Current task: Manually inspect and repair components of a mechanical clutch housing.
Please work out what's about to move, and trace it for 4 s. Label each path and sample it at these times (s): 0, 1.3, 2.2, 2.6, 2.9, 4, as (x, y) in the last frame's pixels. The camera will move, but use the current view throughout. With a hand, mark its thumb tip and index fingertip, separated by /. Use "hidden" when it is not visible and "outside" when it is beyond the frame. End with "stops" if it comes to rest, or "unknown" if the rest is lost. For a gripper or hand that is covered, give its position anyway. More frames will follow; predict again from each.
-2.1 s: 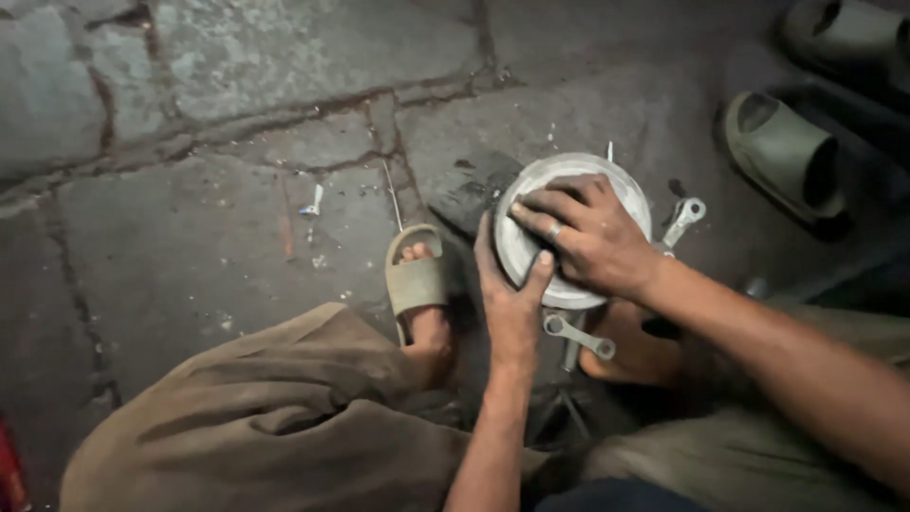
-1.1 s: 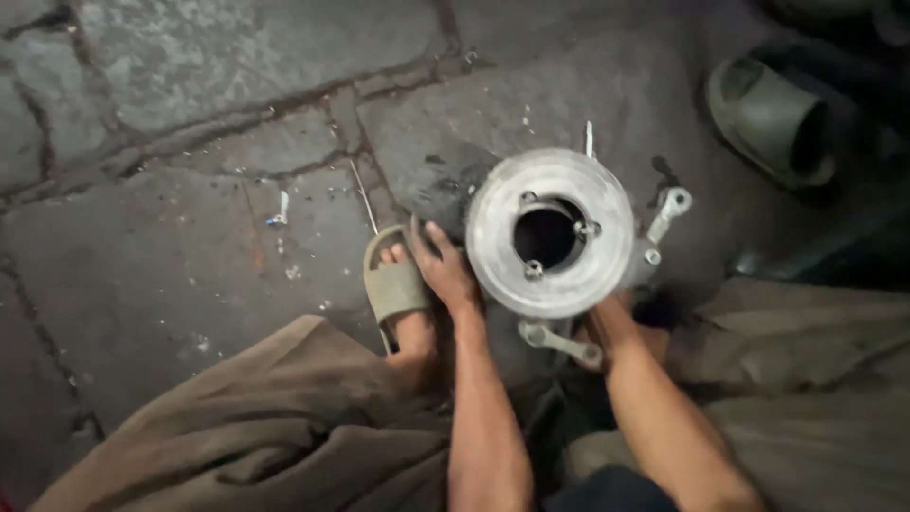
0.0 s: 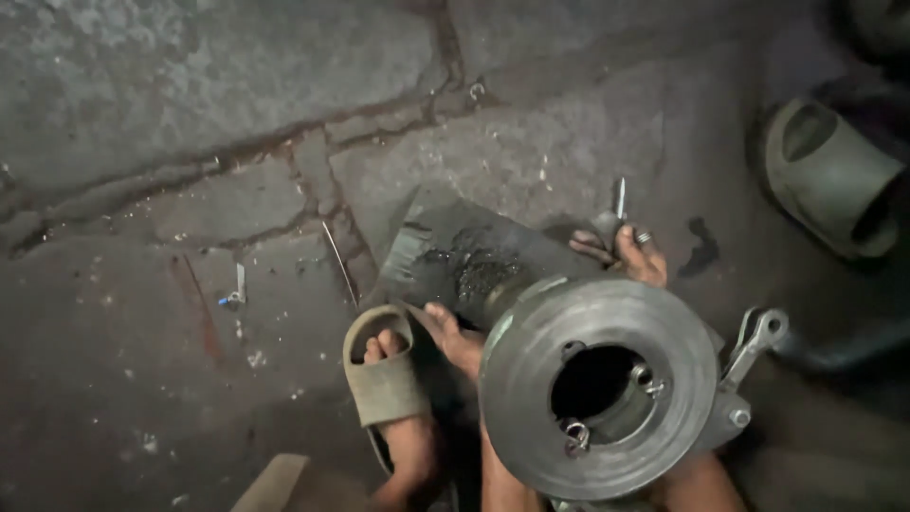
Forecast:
small piece of dark sandpaper: (607, 230) (731, 231) (869, 304) (889, 303) outside outside
metal claw hammer: hidden (618, 302) (721, 293) (753, 260) (748, 192) hidden
left hand: (442, 297)/(414, 286) (565, 359)/(549, 347) (670, 326)/(629, 294) (649, 288)/(649, 257) (656, 221)/(646, 205) (341, 209)/(410, 146)
right hand: (703, 228)/(690, 219) (775, 217)/(753, 208) (901, 318)/(893, 301) outside outside outside

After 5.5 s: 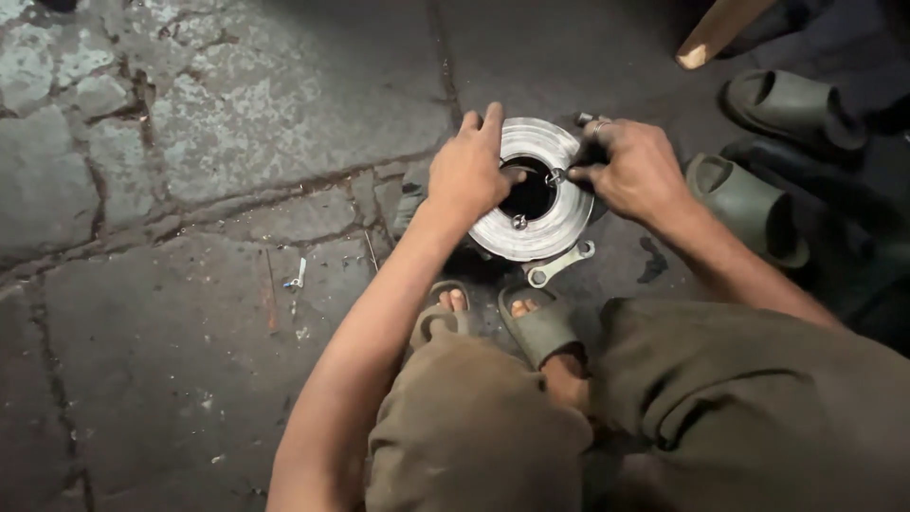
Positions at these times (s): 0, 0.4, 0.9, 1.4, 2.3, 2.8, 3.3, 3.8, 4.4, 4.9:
small piece of dark sandpaper: (587, 151) (580, 168) (587, 192) (586, 184) (513, 251) (524, 246) (570, 247) (533, 259) (538, 266) (574, 257)
left hand: (522, 178)/(496, 110) (521, 218)/(511, 131) (515, 195)/(522, 122) (516, 191)/(539, 128) (531, 205)/(541, 137) (515, 192)/(548, 140) (525, 192)/(549, 135) (525, 186)/(557, 135) (528, 197)/(560, 144) (540, 188)/(573, 146)
right hand: (576, 171)/(584, 151) (586, 182)/(584, 154) (581, 225)/(588, 178) (585, 222)/(583, 188) (550, 262)/(527, 235) (551, 263)/(533, 241) (578, 272)/(556, 242) (547, 285)/(530, 243) (555, 286)/(535, 248) (578, 279)/(570, 244)

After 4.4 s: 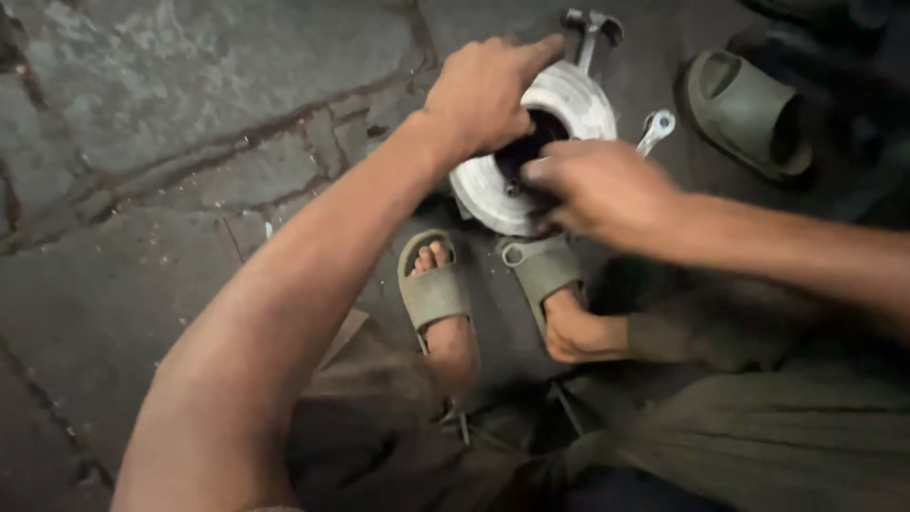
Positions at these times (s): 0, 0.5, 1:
small piece of dark sandpaper: (537, 199) (580, 184) (577, 181)
left hand: (521, 112)/(560, 38) (536, 99)/(575, 38) (545, 100)/(604, 37)
right hand: (559, 221)/(534, 178) (584, 210)/(575, 169) (586, 203)/(576, 169)

